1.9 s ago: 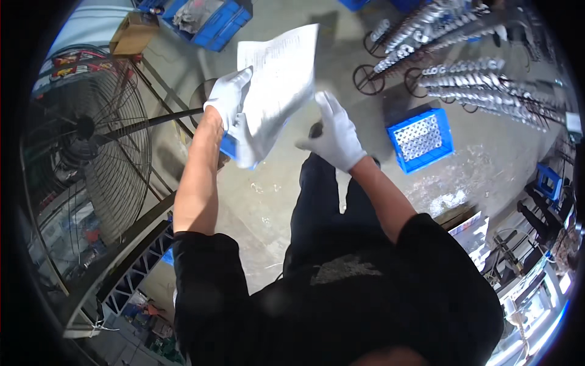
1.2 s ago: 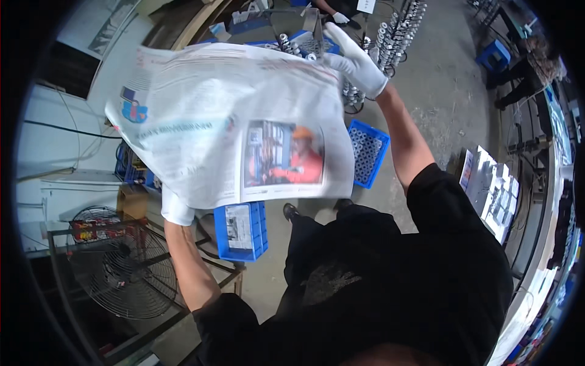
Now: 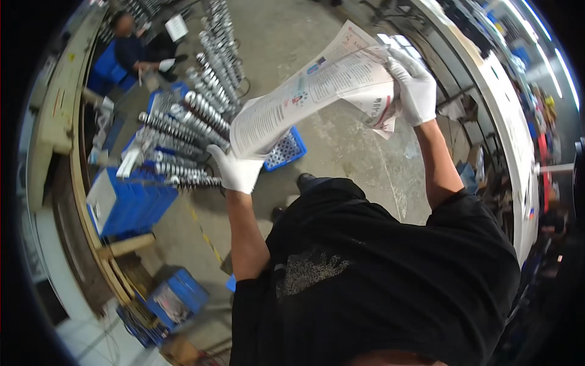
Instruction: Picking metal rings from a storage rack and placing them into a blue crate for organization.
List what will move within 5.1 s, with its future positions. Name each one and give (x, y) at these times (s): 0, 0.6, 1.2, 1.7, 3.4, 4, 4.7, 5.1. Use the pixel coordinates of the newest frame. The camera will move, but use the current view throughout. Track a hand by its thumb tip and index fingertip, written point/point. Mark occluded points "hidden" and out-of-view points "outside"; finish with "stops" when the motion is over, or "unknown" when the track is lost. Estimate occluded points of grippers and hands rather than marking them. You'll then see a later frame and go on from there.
newspaper sheet: (320, 90) (326, 110) (324, 130) (312, 128) (279, 128) stops
left hand: (209, 148)/(241, 124) (269, 142)/(265, 130) (291, 168)/(289, 163) (283, 161)/(285, 170) (296, 176)/(300, 181) (306, 152)/(309, 157) (268, 59)/(273, 64) (278, 33)/(279, 37)
right hand: (391, 65)/(393, 53) (385, 104)/(382, 86) (353, 83)/(353, 80) (291, 82)/(292, 80) (343, 122)/(341, 122) (358, 76)/(359, 79) (362, 44)/(363, 47) (318, 1)/(320, 3)

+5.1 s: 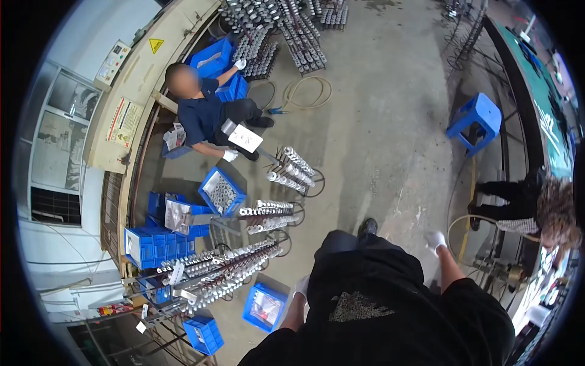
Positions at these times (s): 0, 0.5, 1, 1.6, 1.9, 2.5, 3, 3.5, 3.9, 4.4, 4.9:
left hand: (309, 280)/(313, 277) (328, 250)/(330, 254) (327, 213)/(329, 211) (332, 144)/(335, 147) (343, 133)/(347, 136) (294, 165)/(285, 183) (229, 167)/(221, 188) (269, 90)/(272, 94) (262, 79)/(266, 80) (258, 77)/(264, 73) (262, 79)/(267, 75)
right hand: (426, 234)/(427, 235) (423, 201)/(424, 205) (419, 153)/(421, 155) (373, 69)/(373, 72) (351, 62)/(353, 66) (311, 59)/(312, 63) (287, 61)/(288, 64) (263, 63)/(263, 64) (262, 65)/(261, 64) (260, 69)/(257, 70) (258, 71)/(259, 72)

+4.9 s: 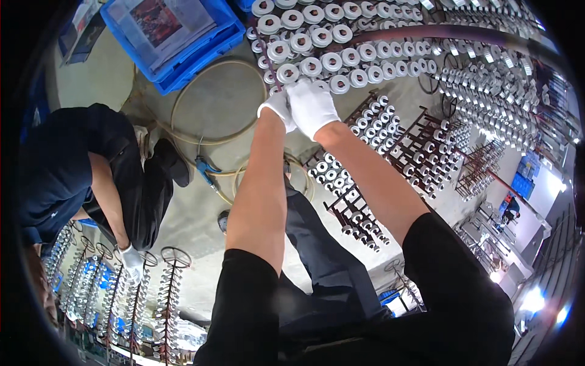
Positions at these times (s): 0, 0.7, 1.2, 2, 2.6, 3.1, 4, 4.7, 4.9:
silver metal ring: hidden (283, 72) (302, 90) (197, 255) (209, 295) (214, 279) (250, 273) (295, 174) (306, 151)
left hand: (284, 90)/(299, 95) (283, 88)/(292, 87) (280, 90)/(291, 91) (243, 245)/(250, 243) (240, 271)/(245, 268) (249, 267)/(254, 264) (247, 273)/(253, 270) (258, 266)/(265, 266) (257, 264)/(264, 263)
right hand: (293, 96)/(294, 93) (291, 90)/(294, 90) (301, 110)/(299, 93) (208, 252)/(168, 223) (201, 284)/(190, 291) (200, 261)/(198, 276) (245, 260)/(228, 262) (311, 144)/(306, 126) (322, 139)/(321, 110)

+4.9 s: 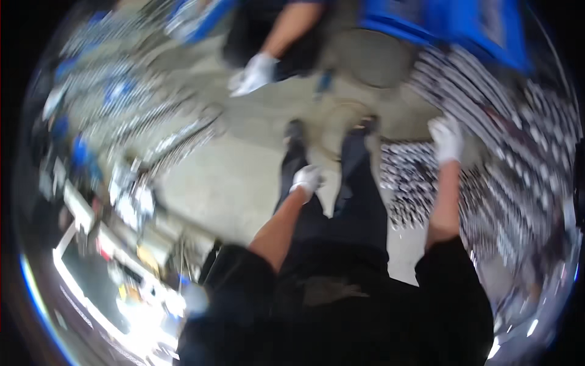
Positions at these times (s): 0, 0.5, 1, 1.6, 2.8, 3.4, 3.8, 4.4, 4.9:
silver metal ring: (433, 121) (443, 117) (437, 107) (438, 106) (436, 101) (435, 103) (435, 103) (453, 101) (429, 101)
silver metal ring: hidden hidden (278, 57) (278, 57) (292, 55) (393, 103) (430, 114) (426, 108) (380, 98)
left hand: (318, 168)/(322, 172) (388, 102)/(388, 111) (428, 97)/(431, 110) (431, 103)/(433, 108) (296, 57)/(292, 48) (381, 82)/(384, 93) (429, 94)/(429, 109) (417, 90)/(423, 106) (344, 80)/(374, 78)
right hand: (438, 125)/(444, 114) (437, 120)/(445, 114) (437, 112)/(439, 98) (439, 112)/(440, 100) (435, 107)/(438, 99) (434, 110)/(439, 98) (435, 108)/(437, 99) (454, 102)/(449, 92) (446, 97)/(428, 85)

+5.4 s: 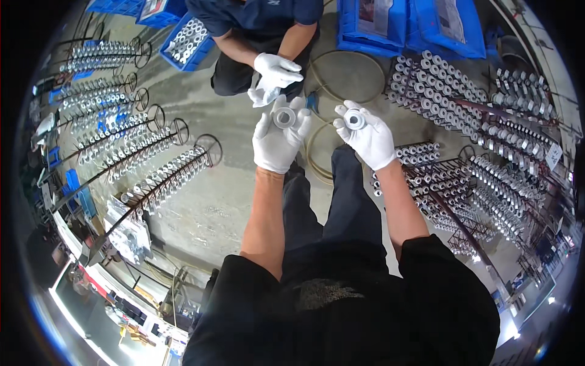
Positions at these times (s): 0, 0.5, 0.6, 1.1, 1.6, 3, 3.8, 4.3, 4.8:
silver metal ring: (355, 119) (321, 125) (317, 125) (342, 119) (420, 116) (411, 95) hidden hidden hidden
silver metal ring: (284, 118) (274, 131) (274, 131) (303, 121) (350, 124) (376, 116) (321, 161) (288, 173) (289, 199)
left hand: (262, 114)/(282, 96) (251, 136)/(265, 116) (255, 138)/(267, 115) (311, 137)/(293, 93) (366, 103)/(370, 109) (393, 98)/(396, 104) (329, 139)/(337, 148) (280, 168)/(298, 174) (232, 196)/(242, 195)
right hand: (368, 105)/(349, 101) (336, 116)/(316, 111) (335, 116)/(316, 112) (355, 115)/(341, 105) (414, 114)/(416, 113) (409, 103)/(408, 105) (373, 145)/(377, 133) (292, 198)/(292, 189) (286, 211)/(281, 213)

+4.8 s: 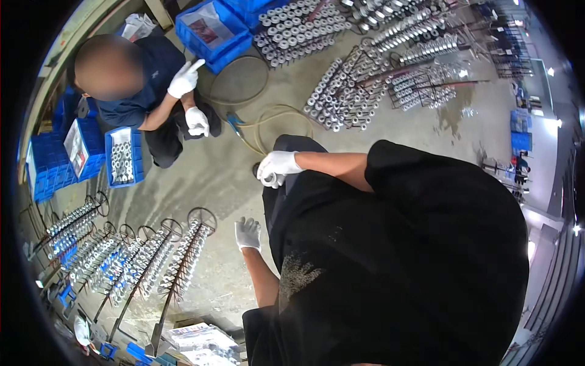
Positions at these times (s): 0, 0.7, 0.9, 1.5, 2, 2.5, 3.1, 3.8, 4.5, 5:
silver metal ring: (270, 179) (308, 176) (330, 169) (303, 177) (274, 202) (246, 217) (186, 215) hidden hidden hidden
left hand: (237, 221)/(245, 216) (248, 226)/(254, 222) (259, 222)/(264, 218) (275, 251)/(278, 242) (260, 264)/(265, 257) (260, 277)/(263, 271) (221, 302)/(217, 309) (210, 294)/(211, 297) (274, 312)/(273, 308) (244, 331)/(242, 328)
right hand: (266, 178)/(265, 183) (300, 170)/(295, 171) (324, 166)/(317, 163) (293, 177)/(285, 176) (264, 200)/(258, 201) (235, 215)/(229, 212) (173, 218)/(172, 215) (102, 214)/(103, 215) (215, 209)/(221, 207) (237, 209)/(237, 207)

